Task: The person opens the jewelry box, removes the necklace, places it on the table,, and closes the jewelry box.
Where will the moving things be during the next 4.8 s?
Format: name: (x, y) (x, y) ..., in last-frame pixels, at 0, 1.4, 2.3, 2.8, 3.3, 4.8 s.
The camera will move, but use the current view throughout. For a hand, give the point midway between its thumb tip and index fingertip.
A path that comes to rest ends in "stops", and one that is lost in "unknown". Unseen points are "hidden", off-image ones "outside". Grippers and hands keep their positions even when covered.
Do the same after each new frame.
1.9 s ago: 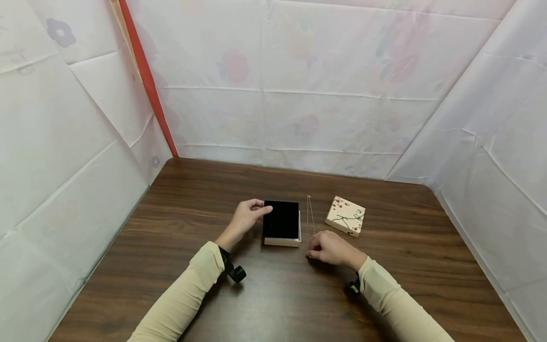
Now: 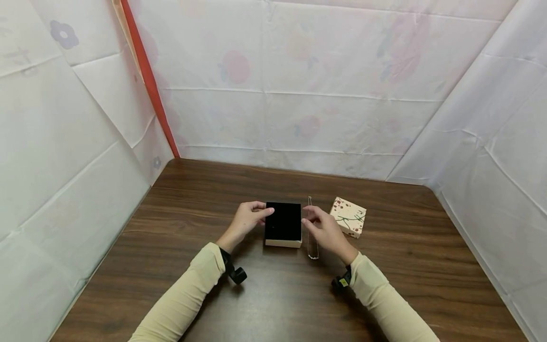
left hand: (264, 209) (264, 208) (264, 212) (263, 213) (263, 214) (269, 223)
right hand: (296, 215) (294, 212) (293, 215) (292, 216) (291, 216) (283, 231)

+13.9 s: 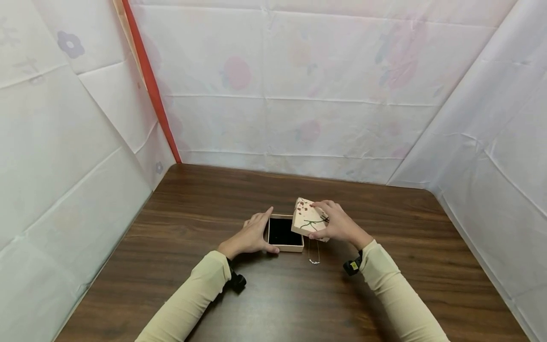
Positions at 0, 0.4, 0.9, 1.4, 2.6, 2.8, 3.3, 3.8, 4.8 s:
cream floral box lid: (309, 219) (299, 221) (290, 225) (286, 229) (287, 231) stops
right hand: (303, 221) (292, 224) (283, 228) (278, 230) (283, 230) stops

